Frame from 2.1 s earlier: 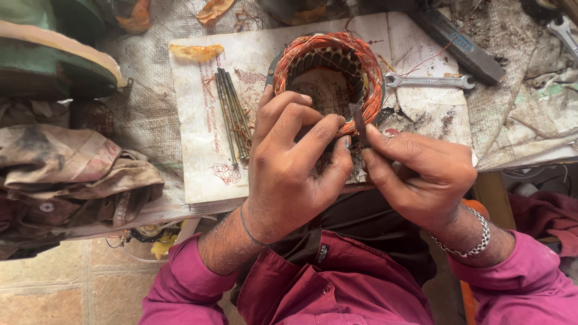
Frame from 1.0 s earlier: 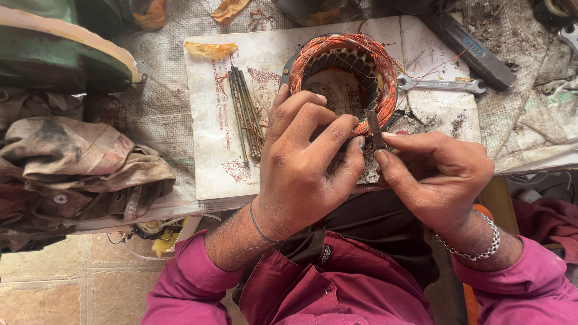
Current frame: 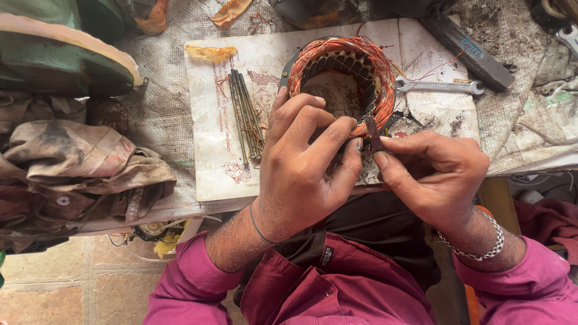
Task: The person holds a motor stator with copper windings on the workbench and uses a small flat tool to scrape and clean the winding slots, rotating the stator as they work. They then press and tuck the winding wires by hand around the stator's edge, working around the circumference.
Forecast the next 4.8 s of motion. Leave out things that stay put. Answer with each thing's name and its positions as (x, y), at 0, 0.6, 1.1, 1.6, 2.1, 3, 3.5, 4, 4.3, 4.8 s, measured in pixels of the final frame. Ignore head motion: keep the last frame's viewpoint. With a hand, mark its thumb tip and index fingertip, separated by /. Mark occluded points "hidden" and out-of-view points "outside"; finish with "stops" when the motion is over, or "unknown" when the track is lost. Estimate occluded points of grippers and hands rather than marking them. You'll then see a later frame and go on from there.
small flat metal scraper blade: (377, 144) (375, 143) (375, 141) (377, 145) (377, 145) (384, 144) (382, 143) (388, 140) (388, 140) (379, 136)
right hand: (383, 154)/(384, 142) (382, 154)/(383, 142) (382, 153)/(383, 142) (382, 153)/(384, 144) (381, 155)/(390, 140) (390, 151)/(415, 127) (399, 143)/(397, 138) (407, 137)/(399, 115) (404, 137)/(399, 113) (385, 149)/(394, 108)

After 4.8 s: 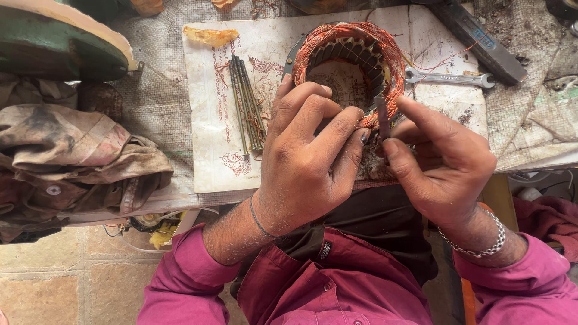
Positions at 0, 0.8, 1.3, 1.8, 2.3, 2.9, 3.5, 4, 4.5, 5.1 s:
right hand: (389, 143)/(400, 100) (383, 144)/(392, 104) (386, 141)/(392, 105) (389, 142)/(394, 108) (389, 141)/(395, 108) (387, 140)/(391, 107) (390, 138)/(394, 107) (389, 140)/(395, 109) (391, 138)/(397, 105) (386, 143)/(391, 114)

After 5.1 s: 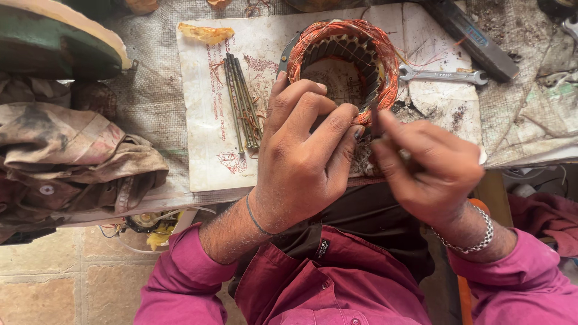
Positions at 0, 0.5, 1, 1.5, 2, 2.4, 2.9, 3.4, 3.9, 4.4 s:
small flat metal scraper blade: (376, 132) (378, 128) (381, 127) (371, 134) (380, 127) (378, 127) (362, 135) (360, 137) (380, 126) (380, 127)
left hand: (353, 129)/(353, 108) (353, 132)/(352, 109) (347, 136)/(354, 109) (343, 136)/(352, 107) (343, 135)/(351, 106) (343, 136)/(352, 105) (346, 136)/(352, 105) (347, 137)/(353, 104) (346, 133)/(326, 68) (342, 133)/(323, 105)
right hand: (381, 140)/(386, 112) (383, 139)/(389, 108) (385, 137)/(393, 105) (382, 139)/(386, 107) (380, 136)/(386, 107) (376, 139)/(376, 112) (373, 140)/(372, 115) (366, 144)/(365, 120) (377, 138)/(397, 96) (379, 137)/(386, 99)

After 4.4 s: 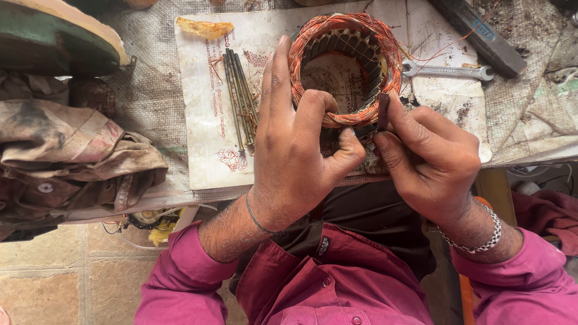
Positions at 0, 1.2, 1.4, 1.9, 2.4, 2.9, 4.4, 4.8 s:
motor stator with copper windings: (345, 70) (346, 70) (347, 70) (347, 70) (344, 70) (329, 79) stops
small flat metal scraper blade: (382, 125) (385, 120) (385, 121) (388, 119) (393, 117) (388, 117) (394, 106) (387, 113)
left hand: (344, 130)/(324, 102) (343, 127)/(327, 104) (346, 128)/(332, 98) (353, 133)/(340, 90) (338, 131)/(338, 108) (360, 135)/(349, 113) (360, 133)/(356, 110) (360, 132)/(359, 109)
right hand: (381, 134)/(388, 96) (379, 132)/(391, 90) (383, 131)/(390, 92) (387, 131)/(399, 91) (392, 128)/(407, 91) (390, 127)/(404, 86) (393, 114)/(397, 73) (391, 119)/(392, 79)

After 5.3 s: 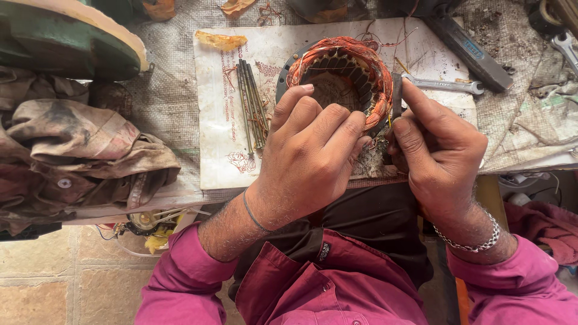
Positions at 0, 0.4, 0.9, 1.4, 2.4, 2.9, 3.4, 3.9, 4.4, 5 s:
small flat metal scraper blade: (396, 112) (395, 110) (394, 110) (395, 115) (411, 86) (413, 92) (407, 91) (406, 85) (407, 88) (416, 98)
right hand: (398, 121)/(403, 83) (397, 120)/(403, 82) (395, 118)/(398, 83) (397, 122)/(395, 89) (390, 116)/(397, 95) (392, 117)/(398, 109) (389, 116)/(392, 111) (394, 109)/(392, 106) (395, 107)/(392, 105) (399, 110)/(406, 113)

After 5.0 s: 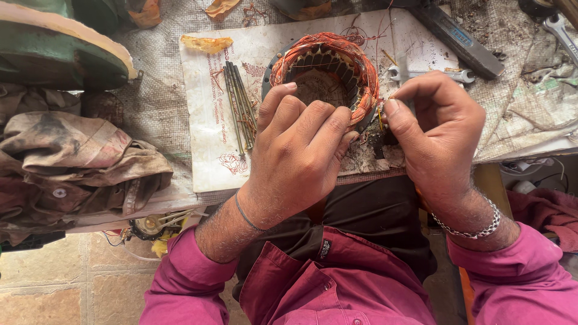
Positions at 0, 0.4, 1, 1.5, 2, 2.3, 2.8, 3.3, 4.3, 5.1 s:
small flat metal scraper blade: (406, 90) (411, 91) (395, 92) (411, 88) (396, 116) hidden hidden hidden hidden hidden
left hand: (350, 135)/(348, 113) (350, 136)/(348, 114) (351, 135)/(347, 114) (348, 135)/(349, 113) (350, 135)/(346, 113) (363, 140)/(346, 108) (357, 138)/(348, 104) stops
right hand: (389, 103)/(397, 105) (389, 108)/(396, 93) (373, 115)/(384, 105) (387, 110)/(398, 90) (390, 120)/(402, 97) (385, 121)/(393, 97) (378, 122)/(384, 96) (377, 121)/(382, 99) (375, 122)/(377, 98) (379, 105)/(377, 83)

